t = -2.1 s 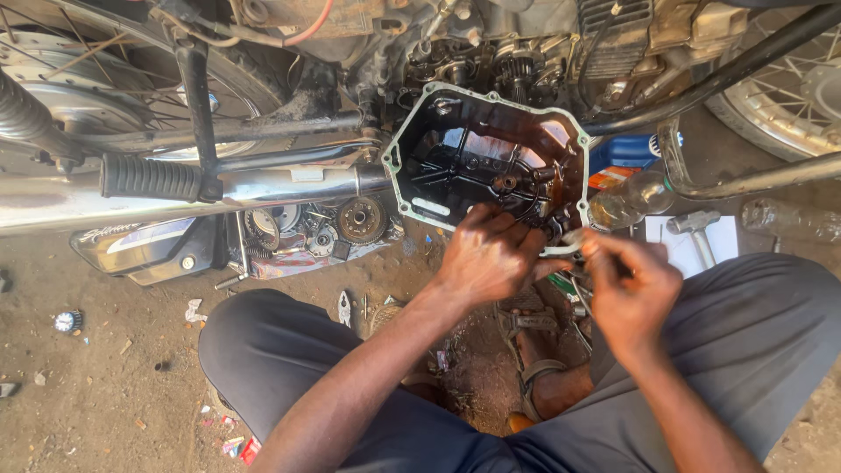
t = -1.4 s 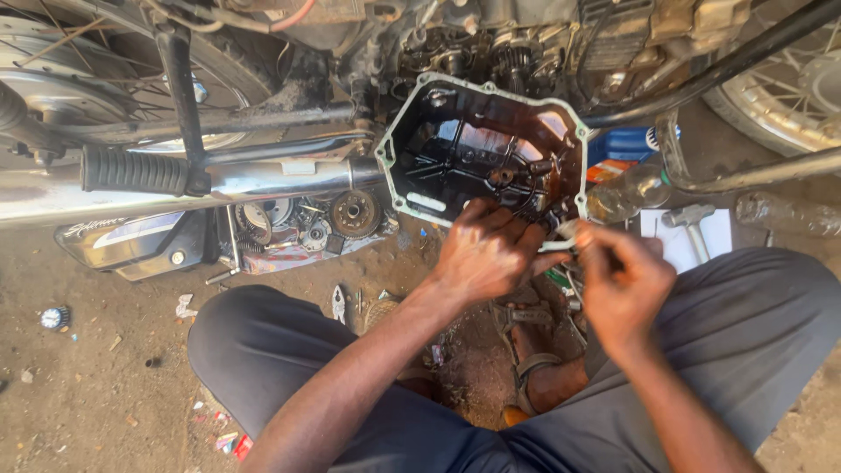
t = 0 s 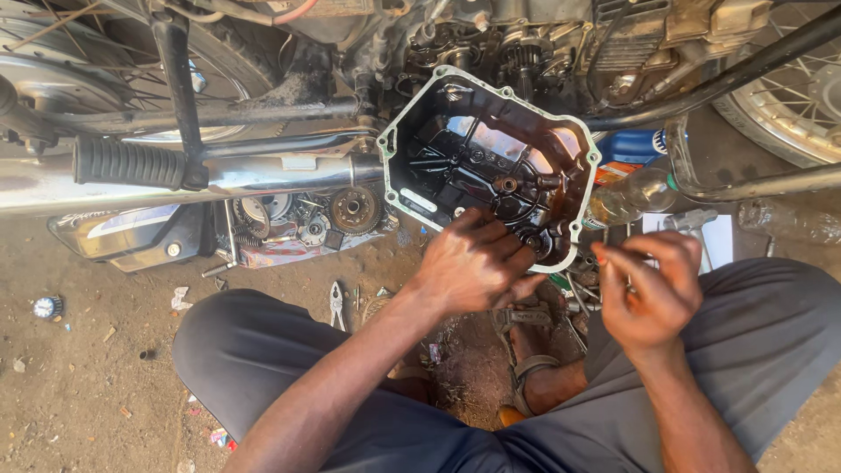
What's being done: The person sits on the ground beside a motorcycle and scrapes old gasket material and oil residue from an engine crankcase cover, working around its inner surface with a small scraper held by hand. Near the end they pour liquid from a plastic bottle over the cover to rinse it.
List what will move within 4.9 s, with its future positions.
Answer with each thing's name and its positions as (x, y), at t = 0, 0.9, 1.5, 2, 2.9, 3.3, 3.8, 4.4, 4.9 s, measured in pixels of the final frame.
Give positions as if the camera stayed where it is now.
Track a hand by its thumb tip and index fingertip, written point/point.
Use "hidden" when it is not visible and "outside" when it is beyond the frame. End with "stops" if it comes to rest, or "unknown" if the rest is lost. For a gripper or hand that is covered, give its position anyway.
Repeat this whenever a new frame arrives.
small metal scraper blade: (591, 240) (566, 259) (560, 259) (556, 255) (555, 253) (560, 229) (577, 207) (593, 190) (584, 185)
left hand: (544, 275)/(510, 262) (535, 297)/(524, 277) (531, 295)/(522, 279) (534, 289)/(518, 274) (533, 286)/(519, 274) (528, 290)/(522, 273) (534, 288)/(522, 270) (535, 286)/(527, 270) (533, 279)/(521, 271)
right hand: (607, 254)/(603, 245) (599, 275)/(580, 257) (587, 264)/(576, 257) (585, 270)/(567, 254) (577, 264)/(568, 254) (588, 248)/(573, 238) (598, 231)/(586, 220) (604, 202)/(605, 209) (602, 183)/(606, 192)

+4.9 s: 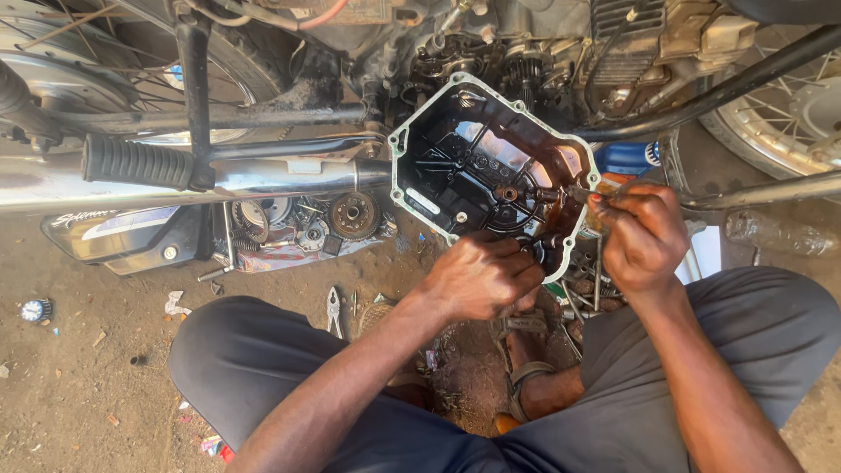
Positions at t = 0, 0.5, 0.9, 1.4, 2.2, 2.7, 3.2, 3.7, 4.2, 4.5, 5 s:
engine crankcase cover: (493, 176) (492, 176) (493, 178) (492, 178) (491, 183) (483, 187) (472, 195) (475, 193) (481, 191) stops
small metal scraper blade: (580, 194) (583, 171) (593, 185) (582, 179) (585, 182) (572, 188) (587, 197) (577, 187) (573, 192) (576, 198) (564, 212)
left hand: (529, 285)/(518, 278) (527, 278)/(525, 273) (525, 288)/(516, 278) (518, 278)/(525, 274) (528, 285)/(516, 281) (504, 294)/(500, 284) (511, 300)/(487, 280) (521, 294)/(493, 278) (524, 295)/(486, 282) (527, 296)/(499, 280) (531, 291)/(493, 280)
right hand: (597, 192)/(601, 201) (606, 185)/(602, 185) (619, 193)/(616, 198) (600, 188)/(597, 188) (604, 183)/(600, 194) (592, 196)/(588, 191) (605, 213)/(607, 199) (591, 193)/(588, 171) (589, 204)/(585, 184) (593, 215)/(588, 192) (585, 221)/(576, 202)

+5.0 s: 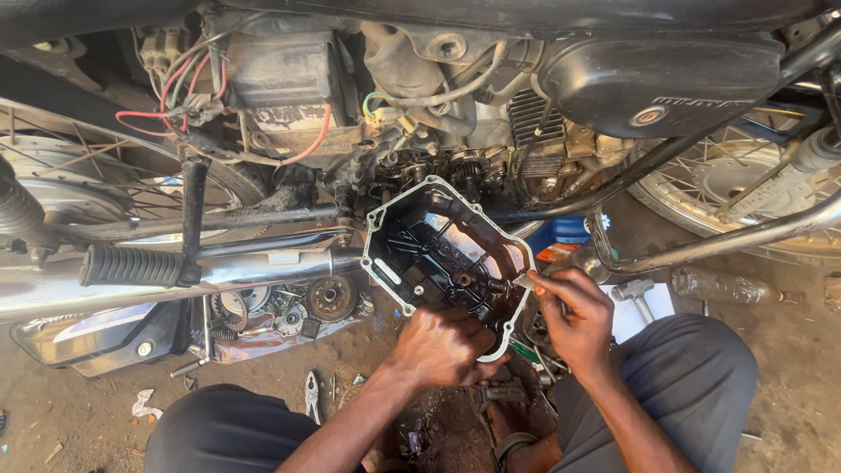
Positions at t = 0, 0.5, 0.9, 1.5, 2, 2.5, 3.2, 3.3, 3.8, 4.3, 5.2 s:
small metal scraper blade: (524, 280) (518, 282) (502, 314) (506, 305) (510, 305) (505, 307) (503, 303) stops
left hand: (504, 358)/(467, 350) (497, 358)/(469, 345) (501, 354)/(474, 337) (506, 353)/(472, 341) (505, 361)/(478, 341) (501, 366)/(478, 343) (499, 364)/(479, 341) (502, 363)/(479, 342) (509, 358)/(483, 341) stops
right hand: (543, 287)/(533, 271) (536, 293)/(526, 275) (521, 321)/(514, 301) (523, 320)/(516, 300) (534, 322)/(527, 297) (525, 323)/(517, 297) (523, 320)/(517, 293) stops

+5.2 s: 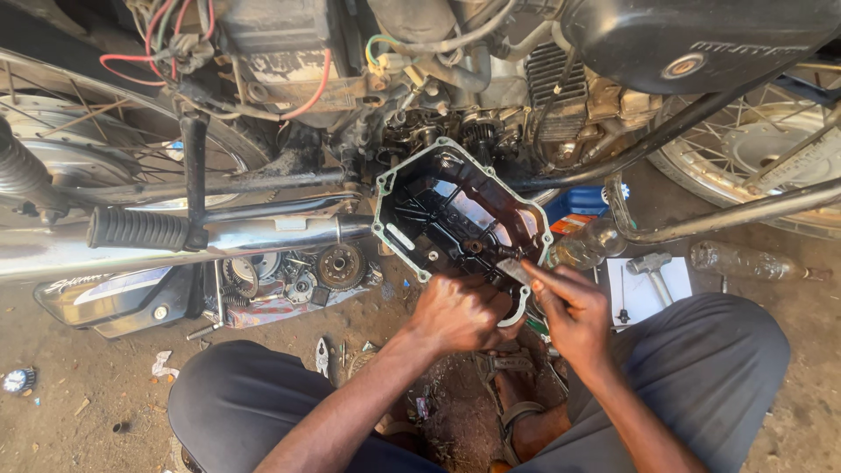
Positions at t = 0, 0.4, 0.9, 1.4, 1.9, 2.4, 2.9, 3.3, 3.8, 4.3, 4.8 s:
small metal scraper blade: (513, 269) (511, 272) (513, 273) (515, 273) (514, 281) (514, 275) (513, 286) (518, 281) (530, 280) (540, 271) (539, 265)
left hand: (513, 330)/(491, 306) (504, 332)/(482, 312) (501, 331)/(486, 310) (519, 334)/(491, 310) (521, 332)/(489, 306) (520, 331)/(495, 306) (519, 337)/(484, 311) (482, 332)/(475, 293) (465, 307)/(479, 296) (481, 310)/(490, 290) (507, 291)/(492, 298)
right hand: (535, 285)/(529, 260) (533, 286)/(527, 260) (534, 290)/(527, 265) (538, 294)/(529, 268) (534, 296)/(531, 271) (535, 296)/(531, 271) (531, 301)/(529, 275) (534, 297)/(532, 272) (551, 301)/(548, 274) (556, 292)/(553, 267) (550, 287)/(552, 262)

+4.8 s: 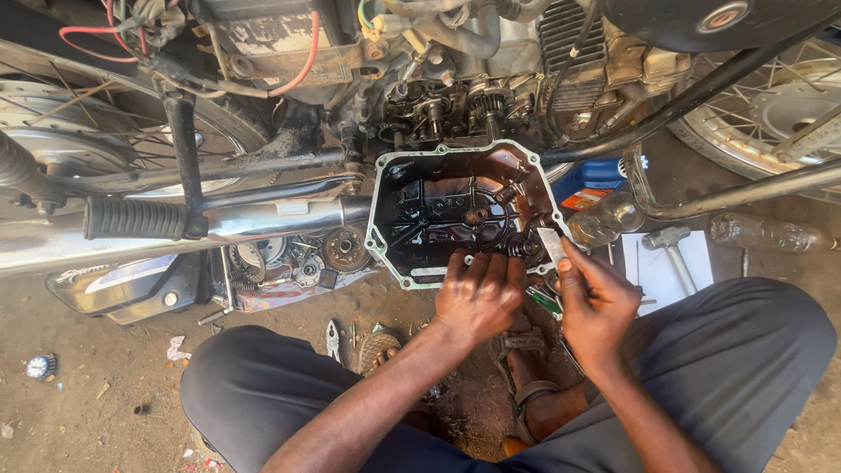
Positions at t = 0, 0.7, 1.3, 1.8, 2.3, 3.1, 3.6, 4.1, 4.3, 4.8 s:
small metal scraper blade: (552, 243) (547, 241) (547, 220) (549, 241) (551, 225) (544, 205) (553, 247) (558, 220) (560, 211) (521, 233)
left hand: (518, 270)/(502, 277) (508, 280)/(508, 278) (510, 269)/(503, 275) (519, 272)/(505, 279) (517, 267)/(500, 276) (496, 274)/(501, 262) (509, 280)/(511, 283) (436, 297)/(459, 240) (448, 274)/(463, 245) (462, 285)/(479, 245)
right hand: (563, 266)/(565, 240) (561, 261)/(566, 238) (569, 233)/(564, 210) (576, 245)/(564, 222) (575, 240)/(569, 217) (572, 214)/(561, 191) (571, 261)/(566, 236) (571, 232)/(569, 208) (572, 223)/(571, 200) (544, 236)/(541, 213)

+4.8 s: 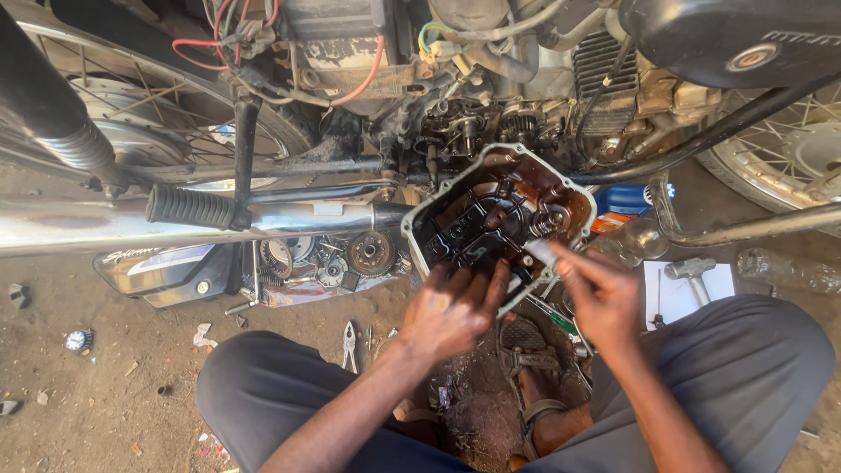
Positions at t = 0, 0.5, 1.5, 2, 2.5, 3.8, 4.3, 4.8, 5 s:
small metal scraper blade: (541, 251) (556, 250) (553, 255) (556, 254) (559, 247) stops
left hand: (479, 297)/(499, 260) (477, 300)/(507, 260) (484, 302)/(506, 263) (488, 301)/(507, 265) (487, 300)/(508, 262) (501, 299)/(511, 265) stops
right hand: (565, 255)/(563, 233) (573, 266)/(572, 243) (564, 277)/(567, 254) (565, 275)/(568, 254) (569, 268)/(572, 245) (576, 256)/(581, 234) (571, 263)/(576, 241) stops

